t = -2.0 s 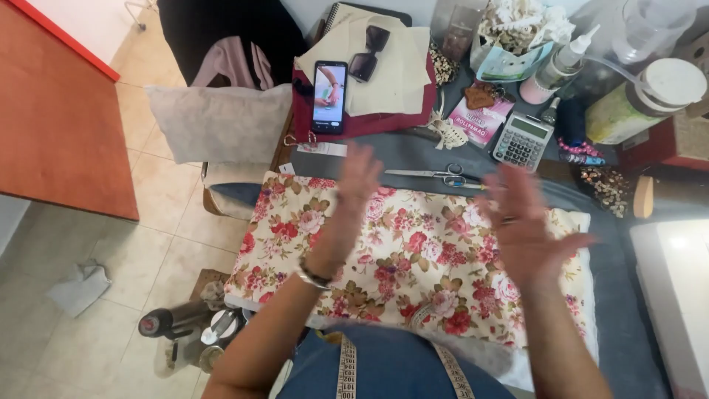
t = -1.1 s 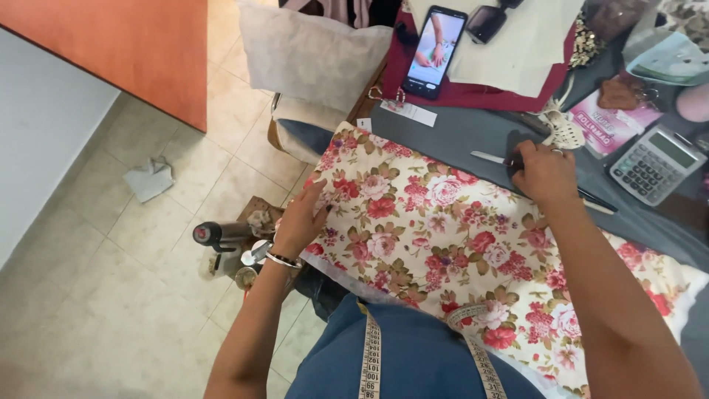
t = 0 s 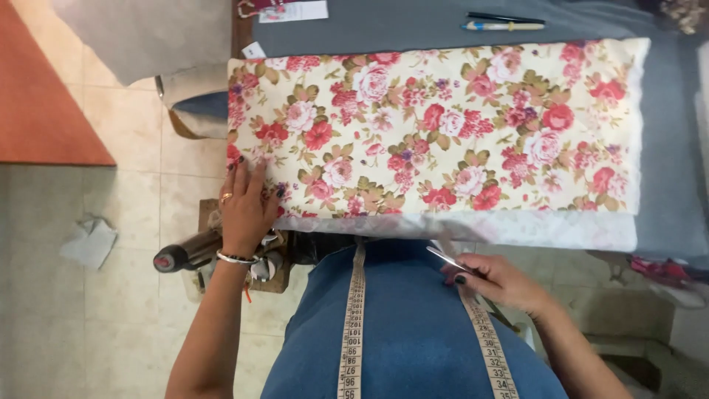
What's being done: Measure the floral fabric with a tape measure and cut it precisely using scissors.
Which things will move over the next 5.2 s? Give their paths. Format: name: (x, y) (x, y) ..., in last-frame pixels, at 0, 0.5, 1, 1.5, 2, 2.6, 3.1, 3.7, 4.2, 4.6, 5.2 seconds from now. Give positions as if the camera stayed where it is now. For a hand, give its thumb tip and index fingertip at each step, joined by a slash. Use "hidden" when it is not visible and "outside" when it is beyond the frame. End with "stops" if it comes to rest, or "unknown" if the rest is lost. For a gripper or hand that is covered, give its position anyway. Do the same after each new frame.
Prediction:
metal scissors: (454, 262) (607, 292) (708, 194) (677, 193) (639, 172) (601, 206) (597, 191) (668, 119) stops
yellow and white tape measure: (356, 310) (356, 310) (356, 310) (356, 310) (356, 310) (356, 310) (356, 310) (390, 289) (323, 240) (327, 220) (341, 170)
left hand: (278, 194)/(263, 165) (288, 200)/(280, 171) (402, 193)/(401, 175) (405, 229)/(409, 208) (381, 227)/(390, 213) (383, 217)/(392, 210) (388, 215)/(391, 211) (402, 261)/(389, 272) (238, 290)/(247, 302) (269, 281)/(275, 286) (331, 234)/(342, 226)
right hand: (458, 270)/(447, 276) (597, 284)/(597, 271) (682, 228)/(669, 217) (707, 213)/(673, 209) (641, 208)/(645, 181) (612, 218)/(612, 203) (620, 209)/(614, 191) (453, 249)/(416, 223) (375, 214)/(355, 215) (393, 145)/(377, 138) (336, 94)/(341, 81)

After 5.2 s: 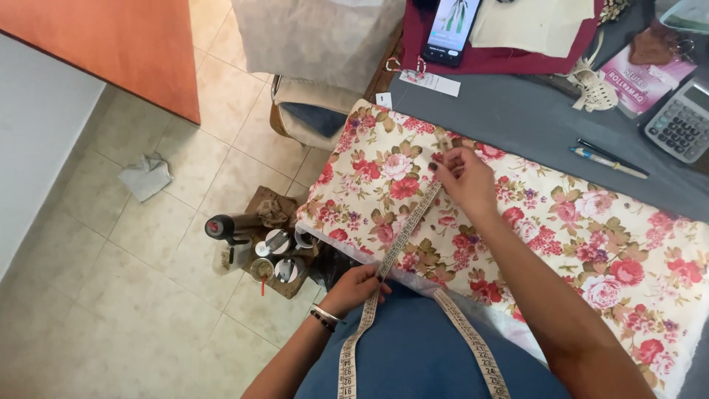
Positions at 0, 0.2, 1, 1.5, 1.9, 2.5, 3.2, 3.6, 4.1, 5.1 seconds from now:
yellow and white tape measure: (408, 227) (412, 219) (417, 213) (410, 211) (413, 211) (412, 208) (414, 209) (491, 264) (557, 260) (556, 272)
left hand: (379, 282)/(391, 279) (377, 285)/(387, 289) (387, 282)/(384, 284) (381, 273)/(375, 276) (384, 273)/(378, 275) (383, 275)/(375, 272) (386, 279)/(388, 275) (449, 312)/(449, 309) (515, 330)/(513, 322) (521, 333)/(513, 341)
right hand: (438, 169)/(446, 159) (443, 166)/(448, 159) (443, 159)/(445, 148) (439, 157)/(446, 149) (441, 154)/(443, 147) (442, 151)/(442, 143) (439, 205)/(442, 224) (526, 212)/(523, 232) (592, 229)/(618, 205) (563, 246)/(573, 217)

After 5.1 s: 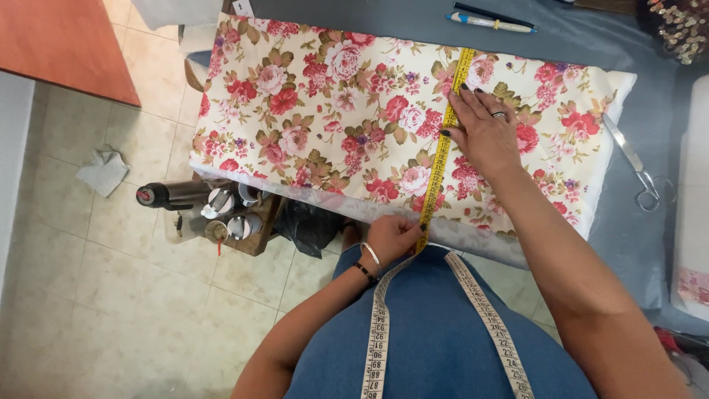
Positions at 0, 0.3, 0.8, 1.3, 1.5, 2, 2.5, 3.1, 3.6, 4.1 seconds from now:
yellow and white tape measure: (441, 157) (440, 158) (442, 153) (441, 153) (440, 154) (439, 156) (441, 155) (442, 153) (442, 153) (418, 144)
left hand: (419, 227)/(415, 238) (420, 227)/(416, 237) (422, 228)/(415, 238) (421, 226)/(414, 239) (420, 226)/(414, 240) (420, 225)/(408, 246) (420, 224)/(411, 245) (422, 222)/(412, 244) (420, 227)/(414, 240) (392, 221)/(398, 205)
right hand: (445, 129)/(451, 96) (446, 127)/(451, 94) (444, 128)/(451, 96) (447, 102)/(461, 68) (448, 99)/(462, 60) (450, 95)/(462, 54) (451, 96)/(463, 56) (454, 91)/(463, 52) (454, 88)/(463, 57) (463, 62)/(468, 48)

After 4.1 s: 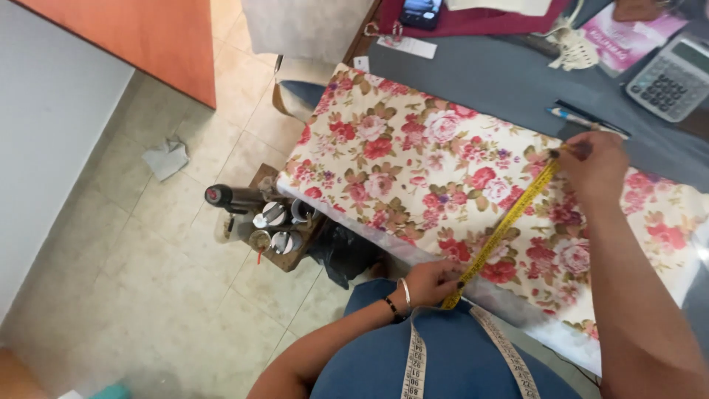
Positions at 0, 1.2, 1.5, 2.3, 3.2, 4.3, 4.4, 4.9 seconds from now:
floral fabric: (487, 205) (487, 205) (487, 205) (487, 205) (461, 198) (469, 203) (465, 204) (470, 199)
yellow and white tape measure: (507, 222) (358, 149) (356, 150) (354, 149) (285, 255) stops
left hand: (458, 284)/(465, 270) (337, 229)/(340, 227) (337, 226)/(336, 231) (325, 234)/(323, 239) (299, 180)/(306, 174) (290, 182)/(296, 179) (291, 182)/(296, 179) (290, 188)/(295, 186)
right hand: (560, 155)/(568, 144) (396, 89)/(393, 83) (397, 87)/(393, 81) (402, 91)/(398, 87) (413, 115)/(420, 113) (354, 77)/(354, 77) (352, 80)/(354, 81) (357, 78)/(362, 76)

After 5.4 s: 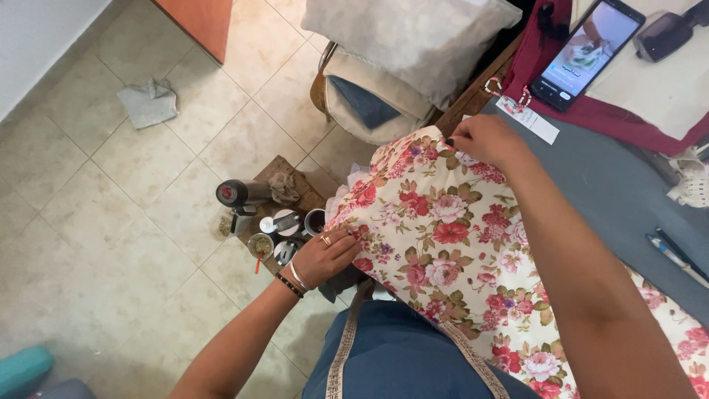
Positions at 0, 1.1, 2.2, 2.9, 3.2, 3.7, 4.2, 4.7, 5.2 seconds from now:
floral fabric: (521, 283) (512, 273) (524, 280) (532, 296) (541, 299) (533, 305) (527, 307) (531, 306) (535, 311)
left hand: (357, 251)/(360, 247) (362, 247)/(367, 242) (402, 286)/(404, 282) (429, 273)/(426, 251) (450, 214)/(454, 203) (482, 162)/(484, 167) (464, 189)/(466, 170) (467, 188)/(466, 177) (466, 180)/(474, 176)
right hand: (453, 144)/(455, 146) (475, 136)/(485, 142) (427, 315)/(420, 310) (457, 250)/(455, 243) (474, 231)/(471, 225) (488, 208)/(490, 202) (491, 207)/(491, 201) (502, 206)/(497, 202) (544, 239)/(559, 225)

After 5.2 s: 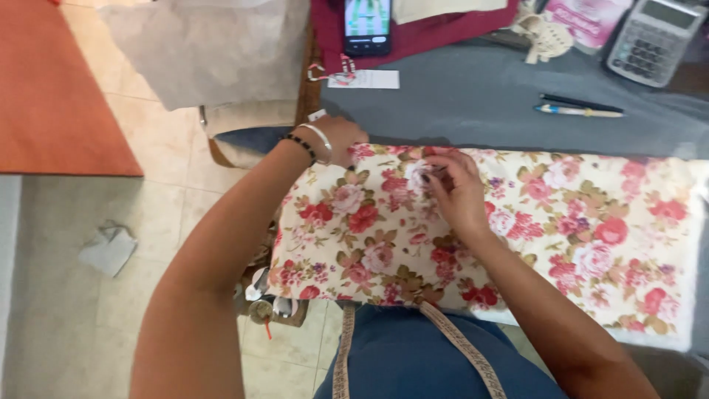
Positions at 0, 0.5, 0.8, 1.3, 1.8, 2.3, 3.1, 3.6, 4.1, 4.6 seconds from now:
floral fabric: (476, 235) (468, 224) (472, 217) (476, 217) (486, 224) (475, 227) (483, 228) stops
yellow and white tape measure: (345, 347) (345, 347) (345, 347) (345, 347) (345, 347) (345, 347) (345, 347) (345, 347) (412, 375) (441, 323)
left hand: (350, 163)/(358, 154) (320, 147)/(311, 139) (305, 127)/(304, 126) (307, 123)/(302, 125) (382, 283)/(387, 253) (406, 289)/(421, 285) (534, 214)/(535, 174) (531, 184)/(531, 137) (483, 374)/(460, 389) (402, 363)/(414, 370)
right hand: (430, 177)/(431, 159) (684, 166)/(684, 136) (690, 153)/(697, 152) outside (635, 314)/(635, 291) (655, 321)/(649, 304) (636, 163)/(655, 130) (641, 186)/(680, 145) (519, 396)/(487, 373) (624, 367)/(599, 363)

